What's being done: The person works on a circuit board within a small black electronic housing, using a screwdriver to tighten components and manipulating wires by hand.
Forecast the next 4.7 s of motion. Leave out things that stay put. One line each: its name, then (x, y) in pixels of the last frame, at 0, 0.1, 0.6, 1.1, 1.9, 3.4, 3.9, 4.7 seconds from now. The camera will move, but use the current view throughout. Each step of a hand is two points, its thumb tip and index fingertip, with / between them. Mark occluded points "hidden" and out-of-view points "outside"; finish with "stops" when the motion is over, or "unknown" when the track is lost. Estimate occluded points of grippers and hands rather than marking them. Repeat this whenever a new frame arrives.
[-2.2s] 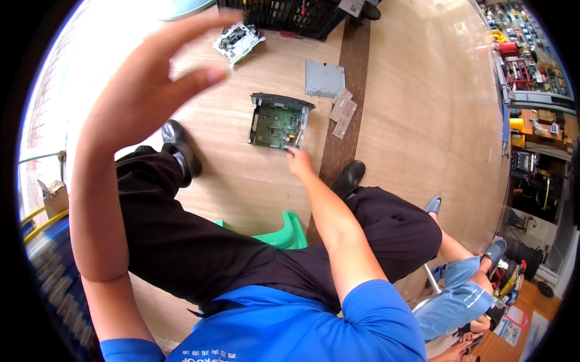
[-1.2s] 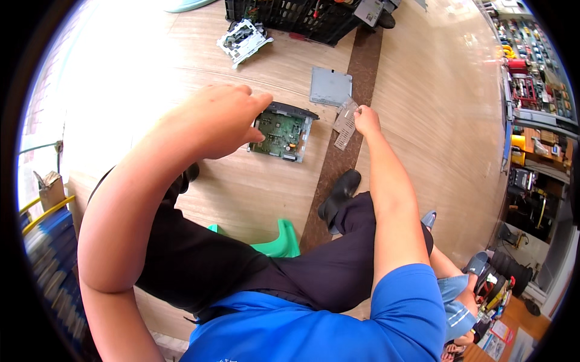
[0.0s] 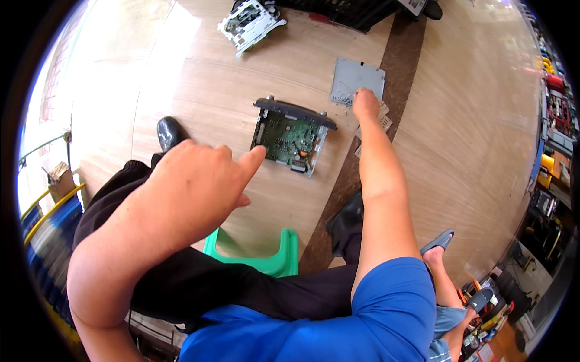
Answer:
small green-handled screwdriver: (354, 94) (357, 91) (353, 65) (347, 283) (327, 156) (319, 153) stops
left hand: (234, 203)/(251, 156) (236, 197)/(252, 150) (264, 80)/(283, 79) (304, 284)/(284, 267) (96, 154)/(159, 120) (173, 122)/(186, 108) (159, 144)/(175, 120) (160, 154)/(178, 129)
right hand: (355, 93)/(360, 93) (357, 93)/(362, 94) (289, 62)/(301, 53) (294, 250)/(318, 258) (328, 164)/(331, 152) (319, 159)/(321, 157) stops

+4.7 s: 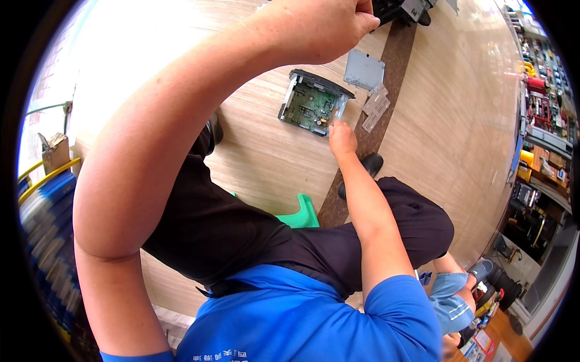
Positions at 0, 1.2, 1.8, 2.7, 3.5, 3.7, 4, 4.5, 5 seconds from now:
small green-handled screwdriver: (332, 124) (321, 120) (321, 120) (328, 119) (326, 120) (327, 120) stops
left hand: (376, 18)/(356, 22) (358, 23)/(343, 23) (356, 22)/(341, 23) (363, 28)/(351, 26) (349, 45)/(336, 42) (349, 44)/(337, 43) (340, 43)/(337, 46) (344, 45)/(337, 46) (346, 48)/(336, 46)

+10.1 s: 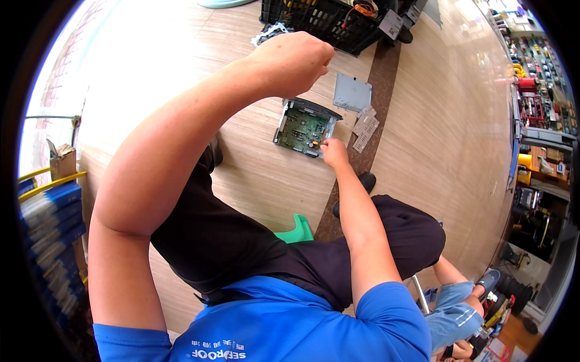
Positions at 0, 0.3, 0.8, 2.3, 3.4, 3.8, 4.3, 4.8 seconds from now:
small green-handled screwdriver: (322, 144) (323, 144) (323, 143) (368, 130) (364, 131) (364, 133) (358, 134) (357, 133)
left hand: (324, 68)/(313, 65) (324, 68)/(314, 65) (318, 67)/(310, 65) (323, 102)/(332, 107) (327, 109)/(334, 116) (328, 116)/(333, 121) (324, 117)/(330, 123) (323, 117)/(329, 124)
right hand: (321, 147)/(323, 144) (321, 146)/(323, 144) (322, 144)/(324, 144) (375, 141)/(379, 129) (369, 139)/(375, 128) (370, 140)/(373, 130) (367, 140)/(367, 130) (364, 139)/(365, 128)

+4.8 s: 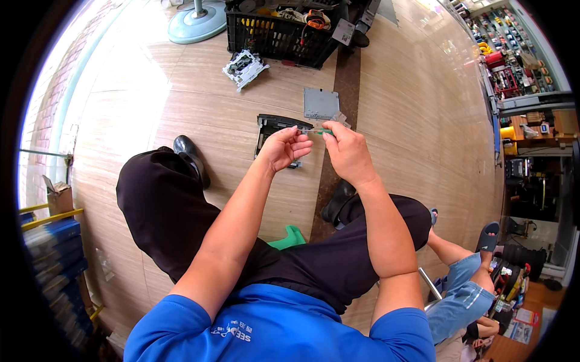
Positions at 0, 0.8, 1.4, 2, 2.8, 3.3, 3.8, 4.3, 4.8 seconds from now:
small green-handled screwdriver: (320, 131) (319, 135) (316, 135) (279, 132) (274, 129) stops
left hand: (293, 127)/(299, 132) (293, 130)/(299, 134) (290, 131)/(298, 136) (253, 160)/(244, 153) (262, 167)/(254, 160) stops
right hand: (327, 135)/(327, 125) (324, 139)/(324, 130) (323, 139)/(323, 130) (282, 134)/(283, 130) (275, 130)/(277, 127) stops

